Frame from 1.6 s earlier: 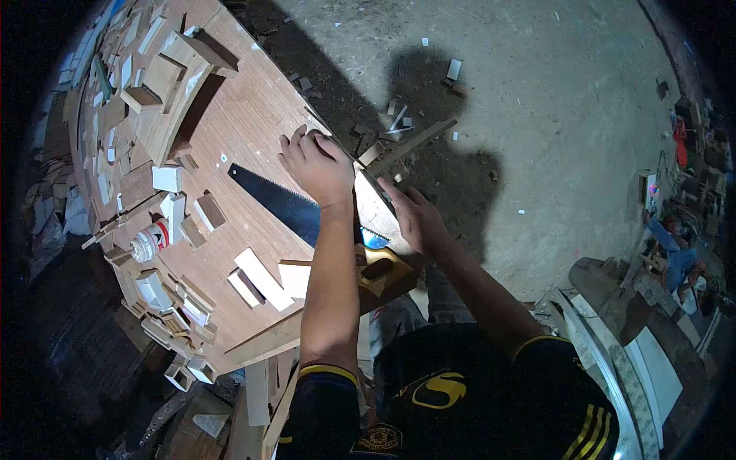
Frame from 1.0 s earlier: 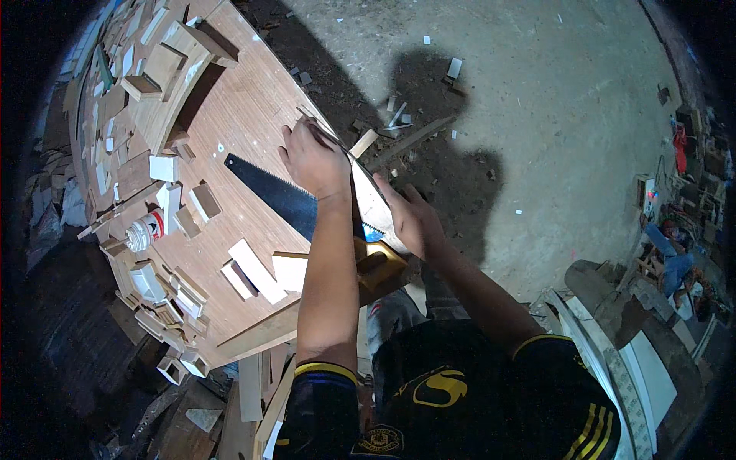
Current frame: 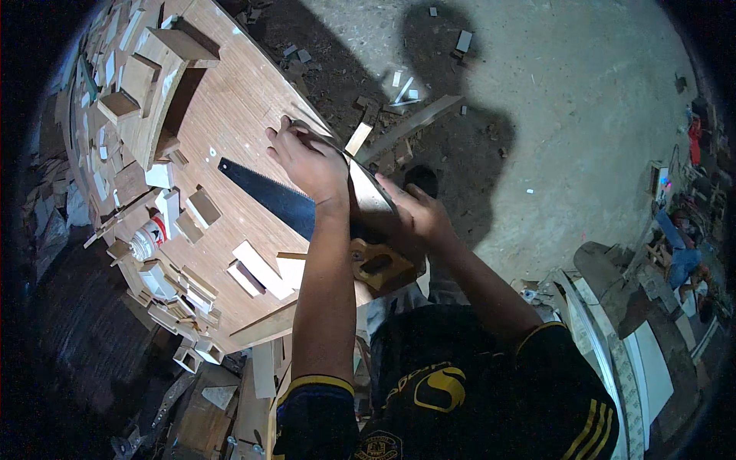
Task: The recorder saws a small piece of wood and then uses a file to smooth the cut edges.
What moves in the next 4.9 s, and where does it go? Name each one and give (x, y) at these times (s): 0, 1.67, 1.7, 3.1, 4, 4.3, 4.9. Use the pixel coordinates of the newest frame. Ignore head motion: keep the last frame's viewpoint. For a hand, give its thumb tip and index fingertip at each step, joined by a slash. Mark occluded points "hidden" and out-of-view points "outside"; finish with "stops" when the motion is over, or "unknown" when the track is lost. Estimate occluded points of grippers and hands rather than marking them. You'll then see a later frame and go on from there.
left hand: (306, 140)/(290, 122) (313, 126)/(298, 110) (313, 127)/(304, 116) (305, 124)/(300, 117) (299, 127)/(294, 119) (308, 127)/(300, 119) (309, 128)/(304, 121)

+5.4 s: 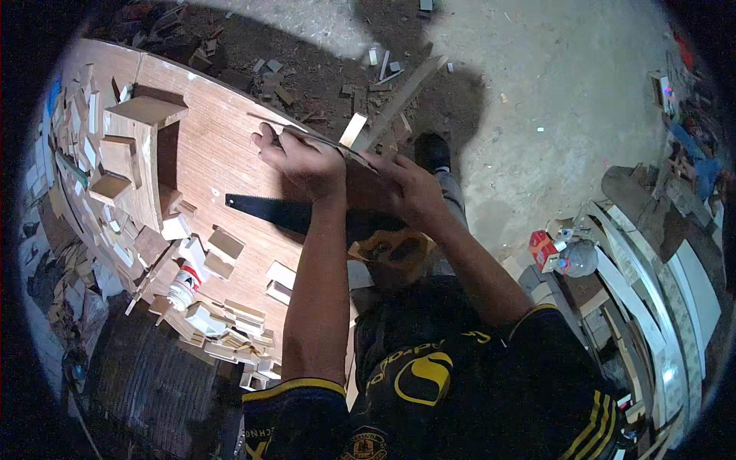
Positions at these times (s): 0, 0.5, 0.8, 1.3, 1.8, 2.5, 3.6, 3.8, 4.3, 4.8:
long metal file with dark handle: (330, 143) (332, 147) (342, 130) (342, 97) (323, 81) (380, 139) (384, 178) (386, 182) (378, 176) (372, 161)
small wooden strip: (352, 131) (352, 134) (345, 131) (345, 129) (353, 138) (353, 133) (354, 134) (360, 134) (367, 135) (369, 126)
left hand: (299, 135)/(291, 132) (299, 136)/(291, 131) (296, 134)/(292, 131) (295, 138)/(294, 131) (304, 137)/(301, 130) (308, 135)/(301, 127) (308, 141)/(296, 133) (312, 140)/(302, 130) (310, 132)/(305, 124) (314, 131)/(314, 127)
right hand: (386, 191)/(366, 155) (391, 190)/(372, 158) (400, 182)/(380, 152) (364, 135)/(360, 92) (357, 136)/(359, 114) (410, 170)/(399, 145) (434, 221)/(408, 178) (437, 232)/(412, 187) (433, 234)/(409, 183) (419, 203)/(406, 156)

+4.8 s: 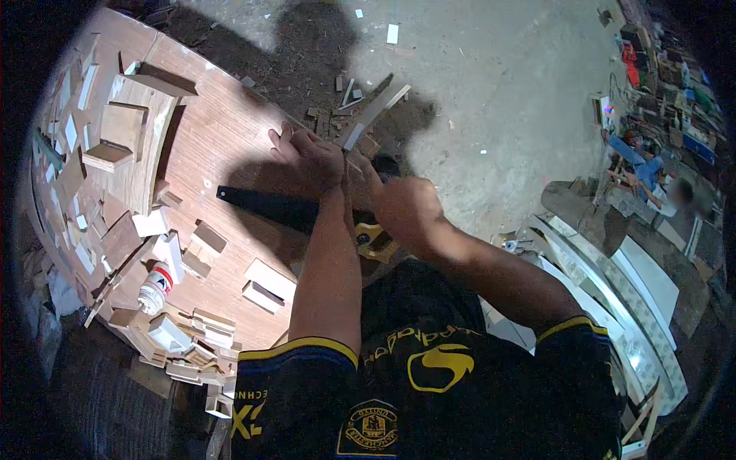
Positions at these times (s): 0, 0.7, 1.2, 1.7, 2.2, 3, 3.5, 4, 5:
long metal file with dark handle: (354, 166) (356, 169) (354, 169) (359, 169) (361, 179) (386, 85) (386, 94) (410, 103) (398, 101)
small wooden strip: (353, 137) (353, 139) (349, 139) (356, 141) (351, 142) (339, 137) (355, 149) (374, 161) (371, 159)
hand saw with yellow handle: (296, 213) (296, 213) (296, 213) (296, 213) (296, 213) (296, 213) (296, 213) (295, 218) (287, 242)
left hand: (306, 138)/(307, 134) (306, 139)/(305, 132) (303, 138)/(302, 131) (304, 139)/(301, 134) (303, 139)/(303, 133) (295, 140)/(290, 133) (315, 153)/(312, 148) (344, 188)/(315, 177) (347, 158)/(345, 157)
right hand: (392, 202)/(382, 163) (395, 199)/(380, 161) (385, 198)/(367, 160) (389, 200)/(377, 167) (388, 194)/(377, 165) (360, 128)/(373, 127) (366, 136)/(376, 134) (392, 139)/(393, 141) (376, 142)/(382, 143)

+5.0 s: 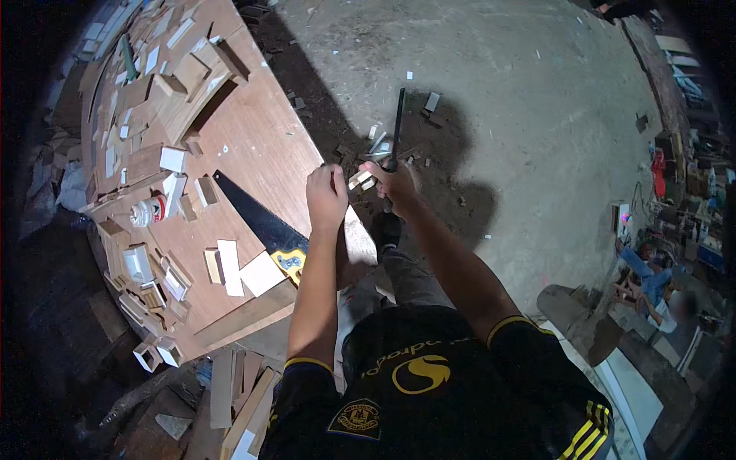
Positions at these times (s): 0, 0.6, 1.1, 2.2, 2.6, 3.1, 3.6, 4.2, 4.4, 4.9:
long metal file with dark handle: (397, 138) (391, 132) (397, 130) (382, 189) (374, 213) (379, 212) (353, 215) (364, 215) (357, 221) (364, 219)
small wooden strip: (358, 179) (358, 186) (360, 186) (364, 188) (366, 185) (364, 183) (361, 186) (374, 187) (363, 189) (373, 187)
left hand: (337, 170)/(337, 170) (333, 162)/(328, 159) (332, 161)/(326, 161) (327, 174)/(321, 167) (329, 173)/(325, 166) (326, 168)/(324, 170) (325, 169)/(324, 172) (333, 170)/(328, 174) stops
right hand: (366, 166)/(374, 171) (354, 166)/(370, 166) (360, 166)/(375, 174) (395, 213)/(397, 191) (402, 257)/(397, 217) (402, 268)/(398, 224) (376, 244)/(373, 211) (381, 239)/(378, 209) (384, 244)/(386, 213) (390, 246)/(378, 212)

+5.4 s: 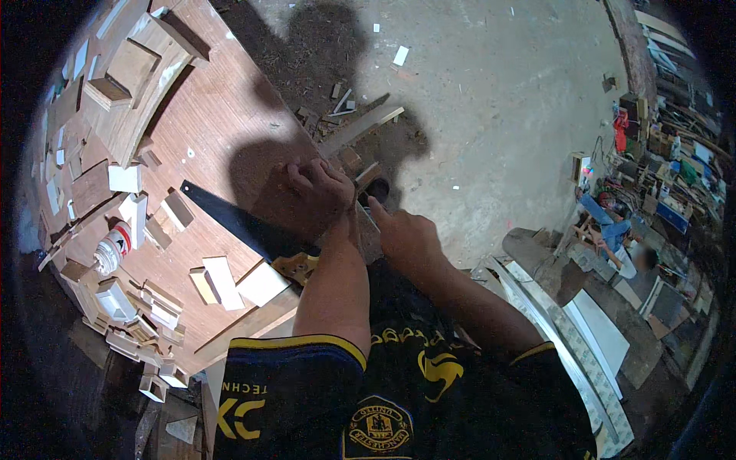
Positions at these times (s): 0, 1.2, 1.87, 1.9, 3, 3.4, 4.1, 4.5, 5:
long metal file with dark handle: (367, 216) (367, 220) (365, 215) (365, 214) (355, 205) (354, 200) (358, 203) (359, 202) (364, 199)
right hand: (392, 235)/(377, 198) (384, 230)/(372, 195) (386, 224)/(373, 195) (387, 224)/(373, 194) (370, 219)/(365, 186) (366, 223)/(367, 189) (374, 228)/(369, 193) stops

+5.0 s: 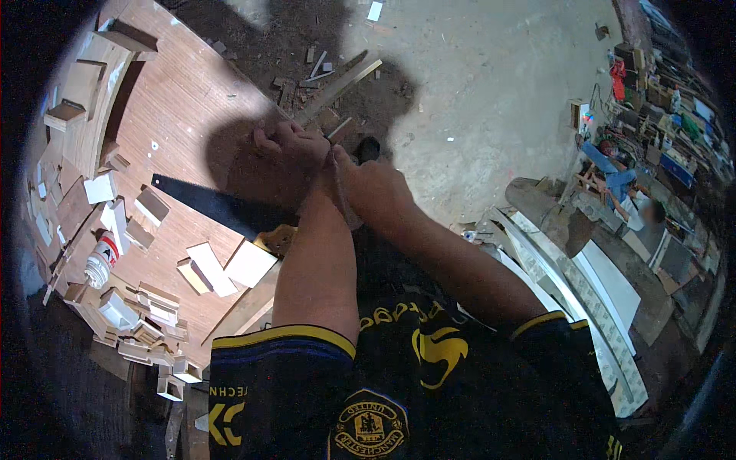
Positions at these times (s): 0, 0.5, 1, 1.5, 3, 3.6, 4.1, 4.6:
long metal file with dark handle: (333, 159) (332, 146) (326, 158) (321, 163) (334, 168) (317, 151) (322, 160) (329, 159)
small wooden strip: (339, 130) (338, 125) (332, 130) (330, 134) (331, 128) (323, 130) (322, 132) (331, 134)
left hand: (284, 128)/(285, 133) (285, 126)/(284, 127) (283, 129)/(285, 133) (282, 131)/(282, 134) (277, 124)/(278, 124) (275, 122)/(267, 117) (269, 129)/(266, 130) (276, 127)/(275, 131)
right hand: (352, 189)/(341, 154) (352, 195)/(342, 160) (350, 181)/(337, 148) (347, 179)/(332, 147) (349, 175)/(337, 138) (339, 176)/(327, 146) (347, 202)/(339, 162) (357, 195)/(345, 159)

